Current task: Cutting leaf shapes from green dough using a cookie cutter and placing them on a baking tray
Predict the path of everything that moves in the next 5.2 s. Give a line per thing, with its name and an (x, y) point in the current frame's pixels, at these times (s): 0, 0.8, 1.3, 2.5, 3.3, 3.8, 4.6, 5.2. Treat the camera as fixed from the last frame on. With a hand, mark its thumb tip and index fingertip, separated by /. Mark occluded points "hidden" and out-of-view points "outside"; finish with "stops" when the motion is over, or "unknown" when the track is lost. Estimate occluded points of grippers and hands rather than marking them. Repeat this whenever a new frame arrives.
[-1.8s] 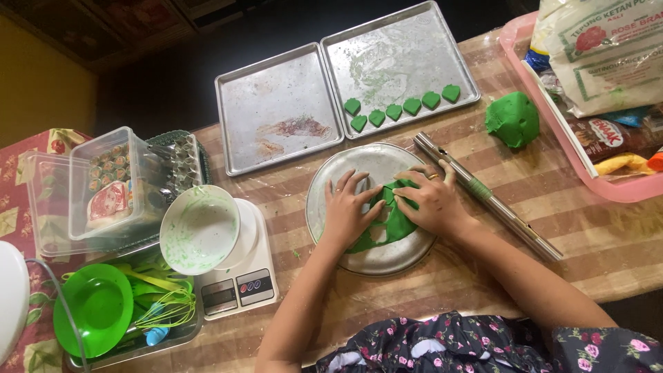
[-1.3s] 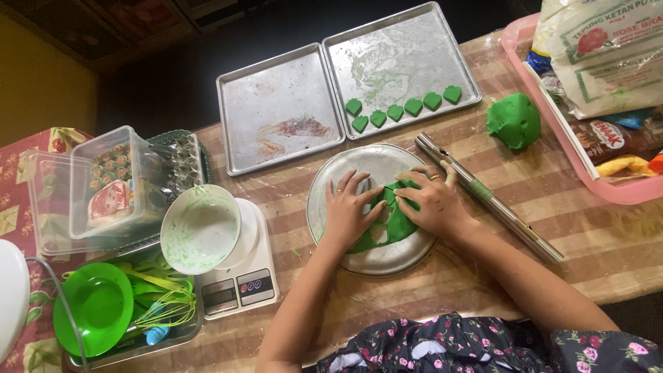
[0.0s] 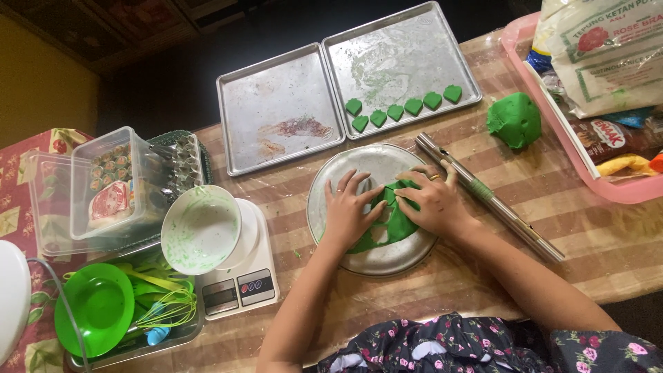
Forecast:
left hand: (383, 203)/(382, 190) (382, 204)/(382, 191) (382, 203)/(382, 191) (363, 189)/(367, 179) (355, 182)/(360, 175) stops
right hand: (401, 196)/(400, 194) (400, 195)/(399, 194) (401, 195)/(399, 194) (391, 200)/(388, 187) (386, 200)/(382, 190) (384, 199)/(383, 190) stops

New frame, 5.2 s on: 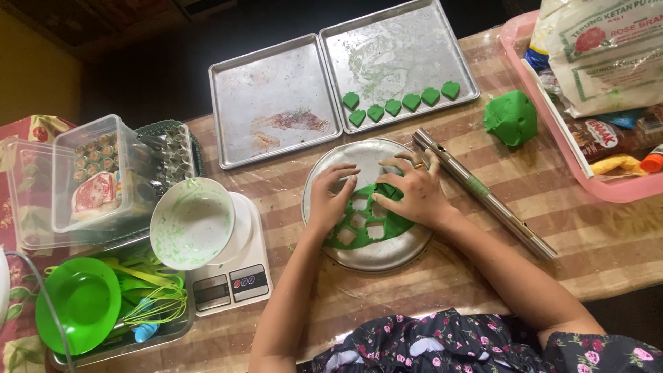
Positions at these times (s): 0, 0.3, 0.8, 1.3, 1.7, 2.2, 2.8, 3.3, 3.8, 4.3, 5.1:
left hand: (355, 176)/(360, 171) (354, 176)/(360, 171) (354, 176)/(360, 171) (355, 176)/(360, 171) (355, 177)/(360, 171) (355, 177)/(360, 172) (370, 195)/(373, 185) (372, 198)/(376, 187) (368, 193)/(374, 184) (370, 200)/(376, 182) (381, 206)/(379, 185)

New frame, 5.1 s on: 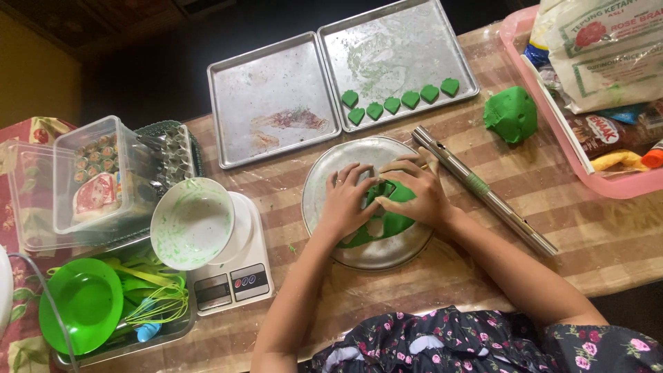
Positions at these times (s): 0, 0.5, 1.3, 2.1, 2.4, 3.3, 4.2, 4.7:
metal leaf-shaped cookie cutter: (383, 188) (417, 163) (393, 185) (391, 186) (390, 186) (383, 189) stops
left hand: (380, 203)/(378, 183) (385, 202)/(387, 180) (380, 198)/(379, 181) (382, 199)/(380, 182) (382, 199)/(380, 182) (371, 191)/(371, 184) stops
right hand: (377, 197)/(382, 180) (405, 173)/(415, 150) (396, 189)/(401, 170) (397, 188)/(402, 171) (396, 189)/(401, 172) (398, 189)/(405, 173) (400, 197)/(404, 182) (400, 215)/(399, 194)

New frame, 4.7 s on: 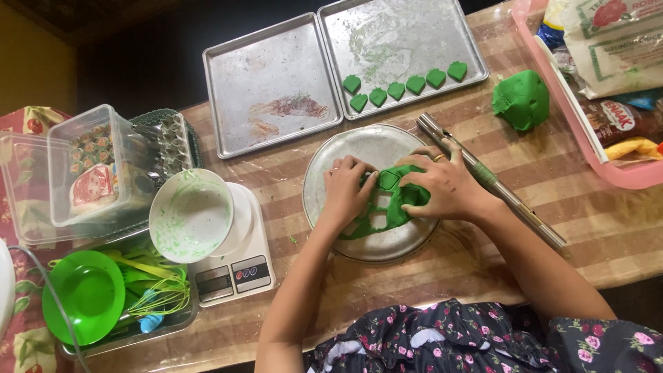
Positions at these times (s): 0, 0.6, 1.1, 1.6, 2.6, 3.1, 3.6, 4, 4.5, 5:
left hand: (375, 176)/(375, 174) (376, 171)/(375, 171) (374, 169)/(374, 167) (371, 170)/(369, 156) (385, 189)/(385, 171) (380, 185)/(379, 179) (381, 184)/(385, 178) (380, 185)/(383, 181) (375, 183)/(374, 170) (377, 185)/(374, 172)
right hand: (404, 206)/(403, 185) (394, 205)/(390, 181) (388, 184)/(383, 171) (393, 180)/(383, 170) (387, 184)/(386, 170) (395, 180)/(390, 178) (393, 189)/(390, 186) (395, 186)/(391, 185) (387, 195)/(389, 177) (387, 190)/(387, 179)

